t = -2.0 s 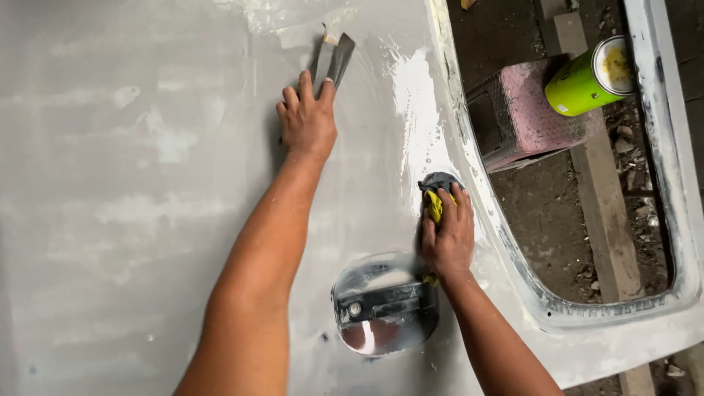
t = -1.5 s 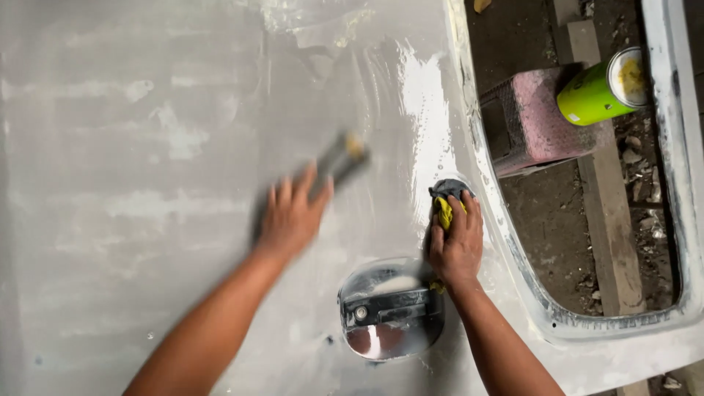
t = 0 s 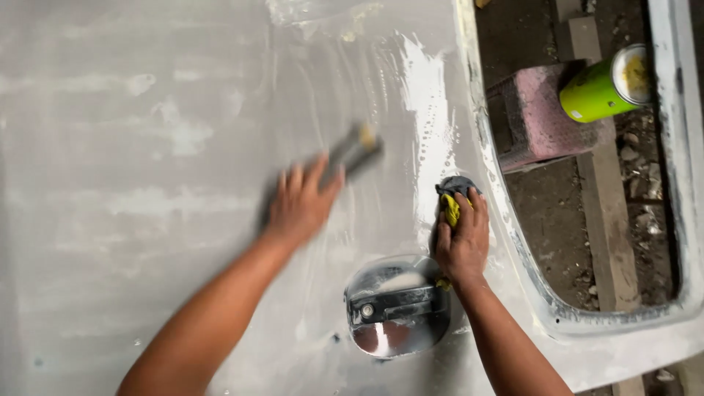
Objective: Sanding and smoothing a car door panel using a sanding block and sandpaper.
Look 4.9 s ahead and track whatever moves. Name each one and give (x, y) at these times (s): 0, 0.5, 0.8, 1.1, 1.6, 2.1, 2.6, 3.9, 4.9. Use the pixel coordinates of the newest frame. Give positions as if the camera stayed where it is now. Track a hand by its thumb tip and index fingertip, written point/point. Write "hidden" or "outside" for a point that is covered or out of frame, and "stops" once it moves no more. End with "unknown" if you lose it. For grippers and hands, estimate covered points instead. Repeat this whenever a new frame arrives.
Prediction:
grey rectangular sanding block: (334, 163) (375, 245) (420, 96) (442, 144) (449, 44) (438, 106) (363, 204) (298, 238) outside
black sandpaper with yellow backing: (353, 161) (392, 244) (437, 90) (460, 139) (466, 39) (451, 106) (379, 203) (314, 233) (307, 393)
yellow and grey rag: (454, 204) (457, 206) (456, 230) (455, 232) (453, 254) (453, 256) (445, 225) (437, 207) (334, 361)
left hand: (324, 193)/(341, 172) (355, 280)/(378, 257) (413, 121)/(427, 99) (433, 169)/(453, 146) (433, 86)/(450, 66) (421, 128)/(445, 114) (349, 239)/(368, 217) (311, 268)/(306, 247) outside
right hand: (446, 224)/(458, 195) (445, 229)/(459, 199) (447, 257)/(456, 224) (447, 262)/(456, 227) (448, 280)/(456, 248) (448, 283)/(456, 250) (434, 244)/(447, 216) (440, 231)/(441, 204) (328, 381)/(330, 354)

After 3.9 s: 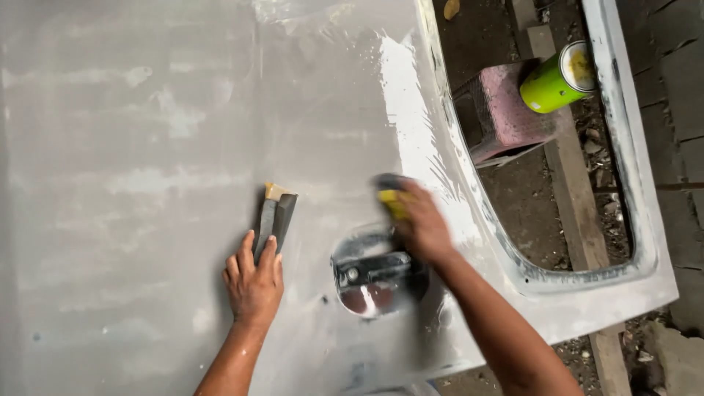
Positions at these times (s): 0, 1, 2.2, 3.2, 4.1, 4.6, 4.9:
grey rectangular sanding block: (265, 229) (261, 382) outside (75, 387) outside outside outside
black sandpaper with yellow backing: (280, 224) (276, 374) outside (70, 378) outside outside outside
yellow and grey rag: (393, 198) (300, 341) outside hidden outside outside outside
left hand: (278, 257)/(272, 237) outside/(269, 394) outside (67, 382)/(70, 375) outside outside outside
right hand: (397, 220)/(396, 194) (296, 362)/(296, 334) outside (80, 372)/(86, 351) outside outside outside

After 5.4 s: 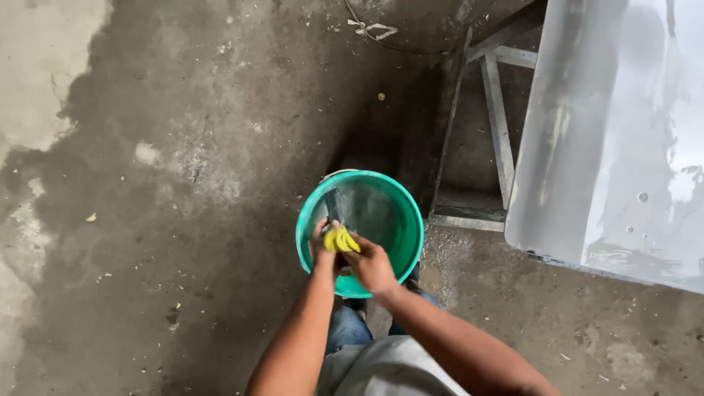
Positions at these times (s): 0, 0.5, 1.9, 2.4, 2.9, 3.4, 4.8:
grey rectangular sanding block: (333, 225) (340, 248) (607, 204) (629, 174) (679, 164) outside outside
black sandpaper with yellow backing: (332, 215) (335, 235) (618, 181) (637, 181) (683, 173) outside outside
yellow and grey rag: (341, 240) hidden outside (678, 233) (622, 211) outside outside
left hand: (336, 222)/(330, 219) (338, 232)/(329, 231) (615, 205)/(606, 188) (618, 206)/(632, 182) (661, 197)/(677, 173) outside outside
right hand: (347, 246)/(349, 238) (362, 248)/(359, 245) (687, 232)/outside (667, 269)/(680, 228) (600, 245)/(609, 211) outside outside

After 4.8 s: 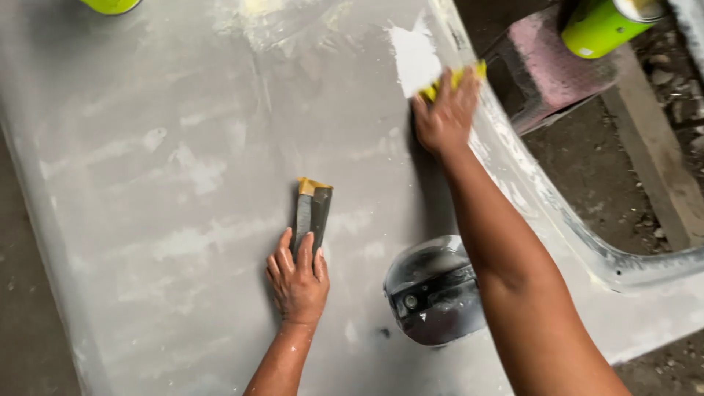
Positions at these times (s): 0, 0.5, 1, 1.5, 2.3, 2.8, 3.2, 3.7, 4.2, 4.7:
grey rectangular sanding block: (303, 224) (299, 226) (293, 253) (456, 310) (478, 268) (444, 222) (445, 214) (522, 309) (524, 315) (613, 325)
black sandpaper with yellow backing: (319, 220) (316, 224) (310, 249) (476, 311) (494, 268) (458, 219) (458, 215) (535, 312) (539, 317) (624, 334)
yellow and grey rag: (449, 84) (470, 204) (477, 304) (588, 341) (629, 305) (539, 167) (581, 235) (613, 367) (666, 328) (700, 364)
left hand: (319, 252)/(308, 233) (315, 252)/(305, 236) (310, 278)/(300, 258) (451, 337)/(457, 319) (485, 299)/(482, 277) (459, 247)/(452, 227) (457, 241)/(451, 221) (514, 341)/(518, 313) (519, 348)/(524, 321) (600, 352)/(618, 324)
right hand: (415, 99)/(449, 68) (456, 234)/(468, 200) (441, 313)/(460, 284) (569, 344)/(577, 315) (586, 319)/(600, 290) (469, 168)/(482, 135) (546, 266)/(557, 233) (554, 373)/(567, 348) (634, 332)/(622, 320) (615, 370)/(633, 351)

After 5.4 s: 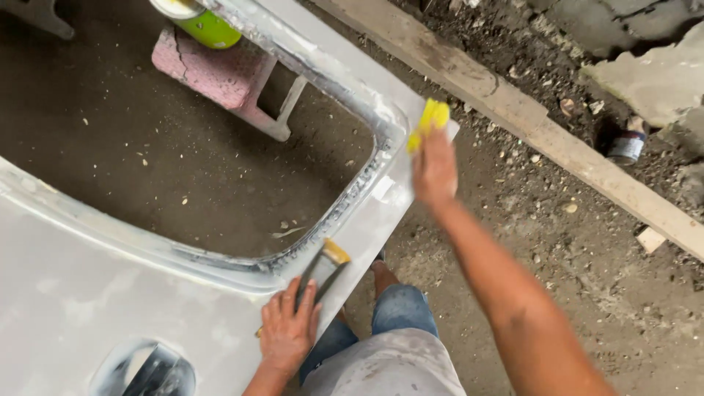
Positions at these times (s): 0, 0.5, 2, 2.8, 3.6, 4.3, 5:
grey rectangular sanding block: (311, 282) (356, 260) (195, 376) (200, 356) outside stops
black sandpaper with yellow backing: (327, 278) (370, 255) (220, 335) (268, 264) (247, 266) (226, 272) (176, 259)
yellow and grey rag: (429, 123) (421, 113) outside outside (189, 311) (93, 321) (89, 323)
left hand: (317, 308)/(310, 281) (357, 284)/(354, 256) (226, 378)/(191, 359) (230, 356)/(198, 342) (262, 294)/(251, 275) (157, 285)/(123, 269) (156, 287)/(121, 270)
right hand: (416, 152)/(425, 129) (419, 139)/(425, 116) (237, 383)/(223, 372) (281, 286)/(275, 283) (256, 272)/(255, 259) (229, 295)/(213, 281) (183, 276)/(159, 265)

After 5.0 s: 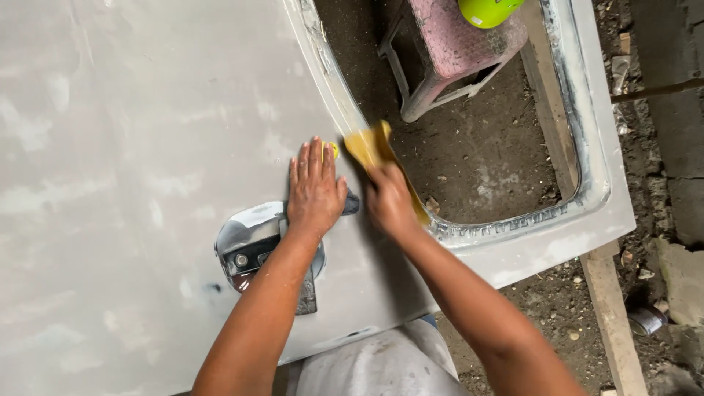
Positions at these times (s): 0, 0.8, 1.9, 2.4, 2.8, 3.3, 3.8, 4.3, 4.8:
black sandpaper with yellow backing: (384, 172) (364, 128) (373, 146) (411, 202) (395, 167) (368, 127) (376, 141) (406, 189) (429, 220)
left hand: (341, 178)/(326, 143) (350, 198)/(325, 149) (351, 193)/(325, 146) stops
right hand: (373, 187)/(372, 167) (354, 149)/(348, 126) (363, 165)/(359, 142) (408, 223)/(400, 201) (389, 190)/(381, 167) (358, 148)/(351, 125) (363, 159)/(356, 135) (399, 213)/(389, 184) (423, 238)/(412, 212)

